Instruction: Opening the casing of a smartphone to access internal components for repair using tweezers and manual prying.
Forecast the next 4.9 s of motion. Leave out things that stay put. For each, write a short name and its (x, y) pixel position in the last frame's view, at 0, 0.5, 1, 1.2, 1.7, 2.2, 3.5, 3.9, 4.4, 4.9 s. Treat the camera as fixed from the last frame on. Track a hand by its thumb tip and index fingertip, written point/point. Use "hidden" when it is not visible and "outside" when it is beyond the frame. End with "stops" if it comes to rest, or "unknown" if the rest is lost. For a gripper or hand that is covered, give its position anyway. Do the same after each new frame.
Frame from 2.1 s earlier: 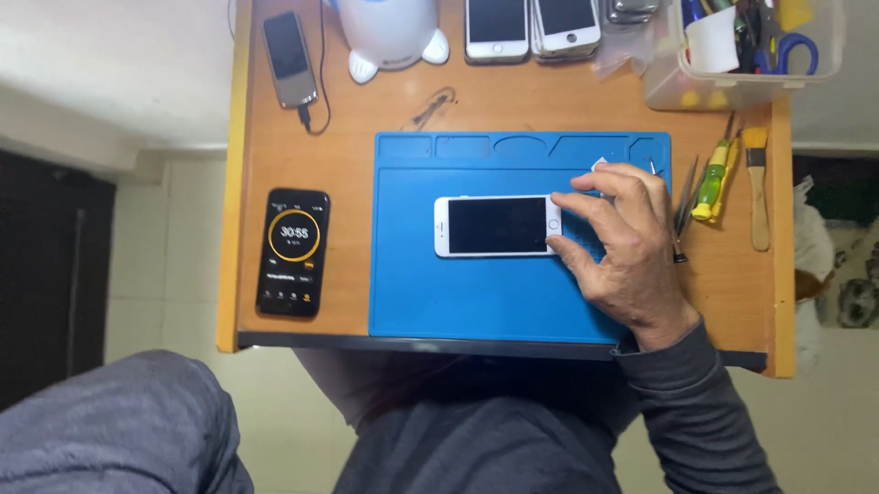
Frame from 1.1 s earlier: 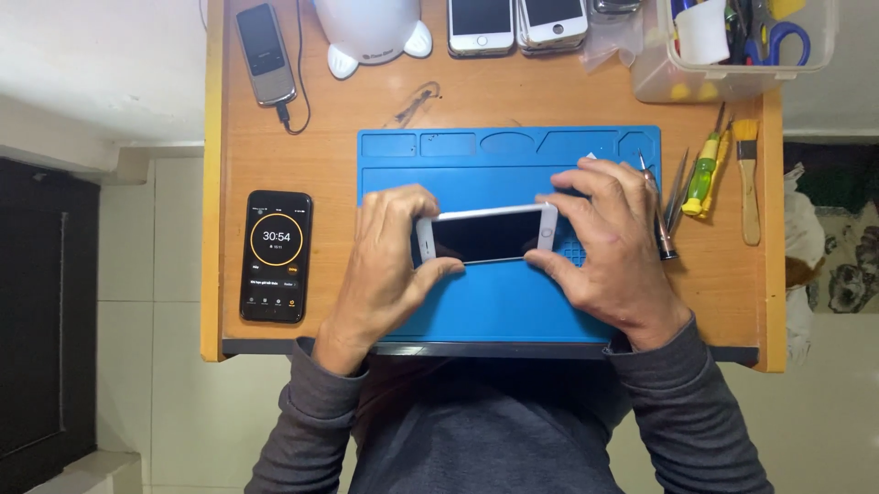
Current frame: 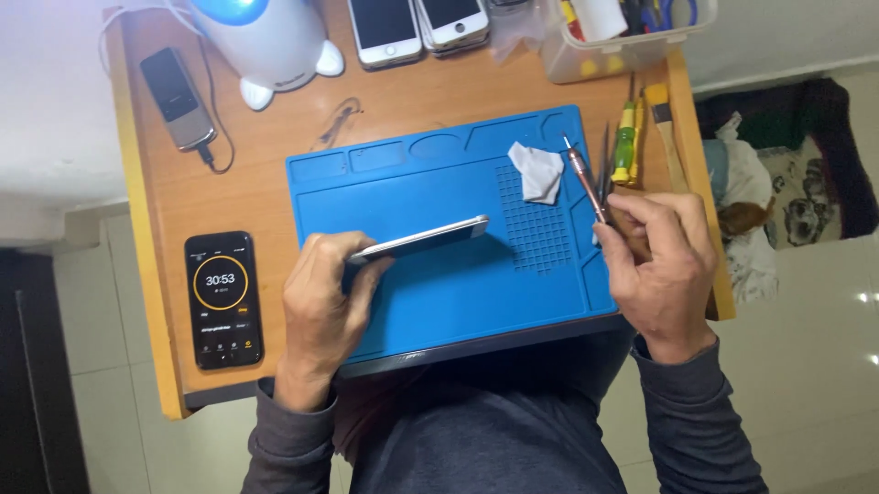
white smartphone: (416, 242) (419, 242) (416, 238) (410, 234) (407, 225) stops
metal tweezers: (604, 167) (604, 156) (638, 188) (646, 219) (661, 271) (575, 182) hidden hidden hidden hidden
copper-colored precision screwdriver: (585, 180) (608, 186) (604, 180) (604, 180) (604, 180) (604, 180) (590, 187) (608, 166) (604, 167) (599, 169)
white cleaning cloth: (537, 172) (537, 172) (537, 172) (537, 172) (537, 172) (537, 172) (537, 172) (537, 172) (537, 172) (493, 25)
left hand: (385, 254)/(372, 247) (385, 256)/(377, 248) (382, 258)/(368, 232) (372, 251)/(363, 216) (370, 241)/(363, 204) (378, 240)/(364, 202) (412, 257)/(375, 201) stops
right hand: (599, 216)/(615, 196) (635, 230)/(646, 193) (658, 251)/(672, 208) (675, 282)/(673, 254) (722, 281)/(705, 274) (597, 199)/(574, 182) (604, 213)/(622, 214) (620, 195)/(636, 196) (509, 138)/(509, 102) (424, 51)/(409, 34)

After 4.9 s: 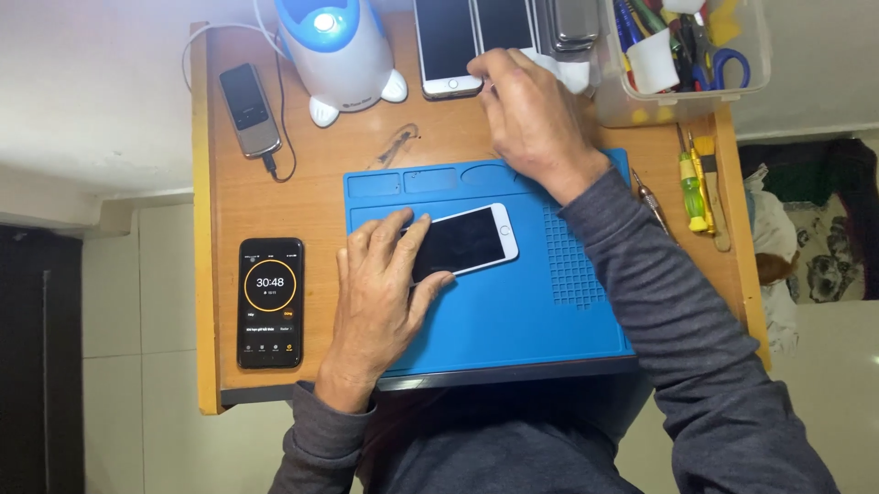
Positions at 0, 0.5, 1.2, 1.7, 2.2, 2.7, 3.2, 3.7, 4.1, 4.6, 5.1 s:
white smartphone: (455, 242) (455, 242) (451, 255) (267, 224) (362, 241) (390, 251) (404, 250) (401, 241) (403, 242) (405, 240) (413, 251)
metal tweezers: hidden hidden (599, 144) (589, 141) (566, 162) (550, 182) (594, 189) (547, 239) (543, 246) (533, 271) (516, 204)
white cleaning cloth: (563, 73) (560, 97) (547, 112) (550, 126) stops
left hand: (450, 275)/(426, 217) (450, 273)/(432, 221) (431, 273)/(426, 250) (286, 256)/(268, 247) (380, 259)/(348, 219) (404, 263)/(399, 236) (407, 264)/(411, 237) (403, 261)/(407, 235) (403, 261)/(409, 236) (407, 261)/(409, 234) (410, 264)/(416, 241)
right hand: (487, 88)/(474, 71) (543, 149)/(543, 130) (571, 137)/(535, 133) (559, 141)/(560, 167) (523, 178)/(537, 183) (516, 207)/(521, 205) (525, 202)/(522, 191) (471, 238)/(464, 236) (463, 243)/(458, 237) (454, 255)/(448, 253) (438, 234)/(430, 241)

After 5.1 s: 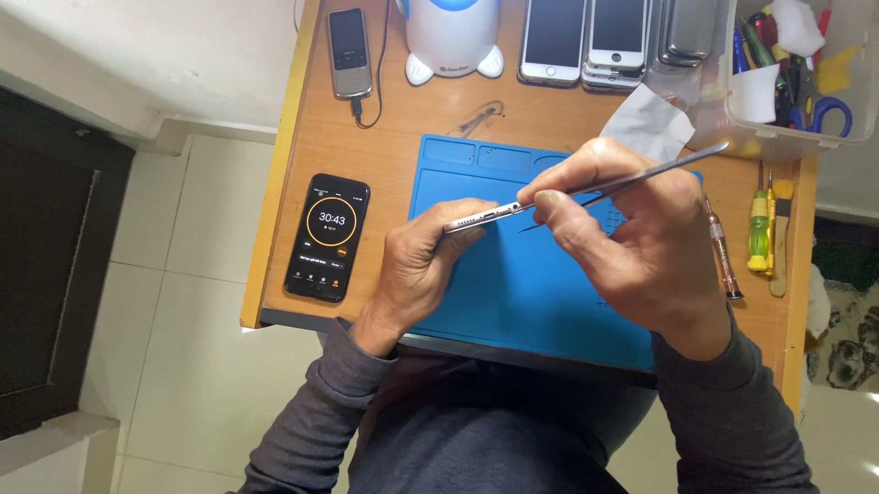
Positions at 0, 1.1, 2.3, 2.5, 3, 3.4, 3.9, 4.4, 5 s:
white smartphone: (485, 217) (522, 220) (516, 220) (519, 220) (524, 228) (535, 217) stops
metal tweezers: (625, 181) (691, 194) (687, 225) (687, 238) (678, 203) (679, 193) (696, 237) (655, 237) (643, 183)
left hand: (479, 228)/(489, 208) (493, 236)/(499, 208) (494, 234)/(501, 207) (497, 237)/(502, 208) (505, 239)/(515, 212) (521, 230)/(530, 197) (522, 223)/(535, 199) (523, 222)/(530, 202) (525, 224)/(522, 206)
right hand: (538, 195)/(526, 201) (614, 191)/(598, 206) (606, 212)/(594, 215) (604, 222)/(598, 219) (607, 204)/(587, 217) (639, 186)/(621, 198) (638, 217)/(632, 219) (599, 217)/(593, 220) (586, 190)/(580, 213)

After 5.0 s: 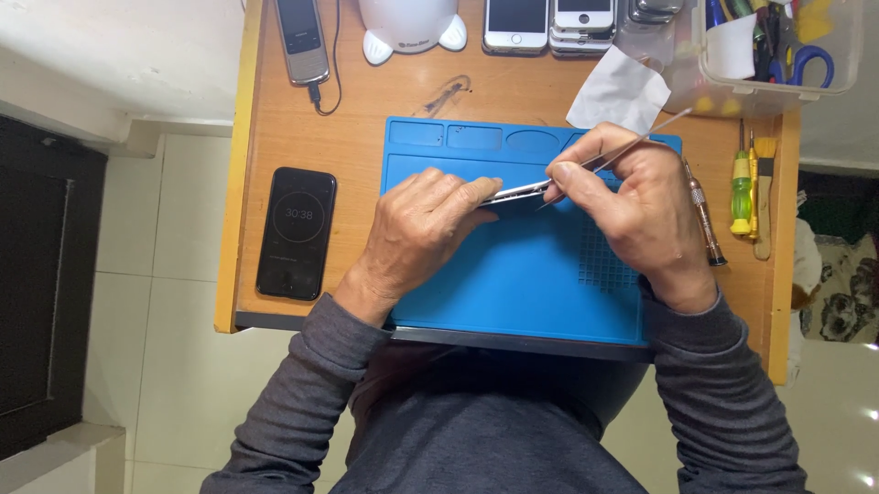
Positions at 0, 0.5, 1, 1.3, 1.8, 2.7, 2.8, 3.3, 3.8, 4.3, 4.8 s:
white smartphone: (505, 195) (493, 178) (512, 190) (503, 196) (508, 197) (520, 197) (520, 194) (511, 195) (503, 188) (462, 195) (511, 228)
metal tweezers: (614, 154) (666, 142) (581, 184) (577, 184) (707, 224) (684, 161) (678, 155) (671, 177) (701, 153) (635, 203) (609, 223)
left hand: (498, 205)/(493, 186) (481, 194)/(477, 162) (481, 197)/(462, 140) (481, 205)/(505, 185) (474, 196)/(503, 189) (483, 204)/(519, 201) (480, 203)/(523, 206) (467, 199)/(509, 192) (480, 203)/(495, 178) (464, 168)/(486, 143) (531, 239)/(549, 246)
right hand: (556, 165)/(552, 190) (609, 150)/(595, 148) (534, 199)/(534, 197) (536, 192)/(523, 189) (622, 197)/(611, 193) (605, 154)/(588, 183) (609, 149)/(583, 179) (622, 161)/(600, 179) (654, 143)/(625, 164) (622, 229)/(625, 210) (616, 238)/(613, 208)

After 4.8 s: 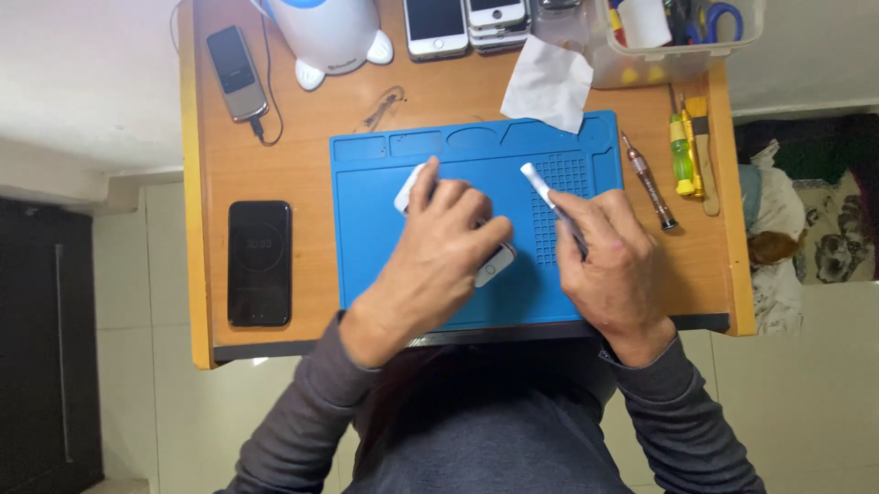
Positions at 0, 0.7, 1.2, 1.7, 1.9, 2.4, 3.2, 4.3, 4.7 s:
white smartphone: (456, 226) (472, 242) (461, 235) (462, 236) (462, 245) (457, 250) (454, 246) (454, 240) (455, 238)
smartphone screen panel: hidden hidden hidden (464, 230) (465, 224) (458, 206) (449, 188) (447, 154) (466, 147)
metal tweezers: (554, 206) (555, 177) (562, 157) (560, 169) (563, 172) (560, 168) hidden (557, 166) (557, 166)
left hand: (478, 234)/(495, 238) (500, 317)/(474, 210) (472, 303)/(442, 203) (467, 302)/(438, 202) (455, 290)/(435, 196) (429, 250)/(432, 192) (415, 240)/(431, 189) (414, 183)/(415, 172) (430, 178)/(424, 172)
right hand: (563, 219)/(554, 191) (567, 206)/(558, 169) (559, 205)/(555, 181) (561, 207)/(560, 173) (560, 204)/(560, 174) (558, 203)/(554, 177) (478, 169)/(474, 162) (502, 285)/(521, 255) (476, 295)/(503, 280)

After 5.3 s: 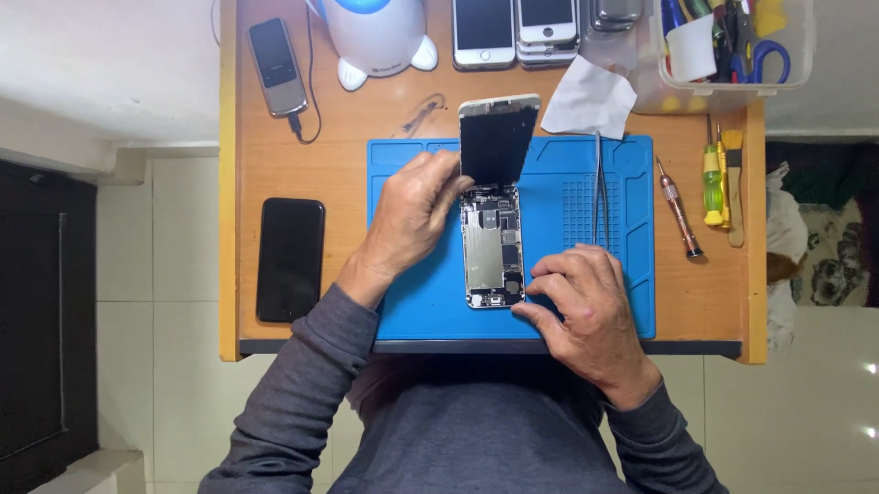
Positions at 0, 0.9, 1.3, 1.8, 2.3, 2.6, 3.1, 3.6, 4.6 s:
smartphone screen panel: (496, 140) (495, 125) (494, 121) (497, 120) (498, 120) (499, 119) (501, 119) (484, 111) (445, 89)
metal tweezers: (600, 189) (602, 206) (575, 203) (547, 198) (537, 204) (536, 205) (530, 206) (546, 192) (560, 189)
left hand: (466, 179)/(469, 174) (468, 175)/(466, 166) (466, 173)/(472, 152) (469, 171)/(475, 151) (469, 172)/(475, 148) (468, 171)/(474, 149) (468, 173)/(473, 147) (457, 162)/(464, 148) (392, 102)/(401, 97)
right hand: (513, 305)/(531, 290) (614, 205)/(596, 204) (564, 200)/(562, 195) (543, 194)/(537, 198) (545, 193)/(539, 202) (547, 195)/(539, 205) (535, 198)/(526, 202) (554, 186)/(545, 190) (563, 186)/(560, 188)

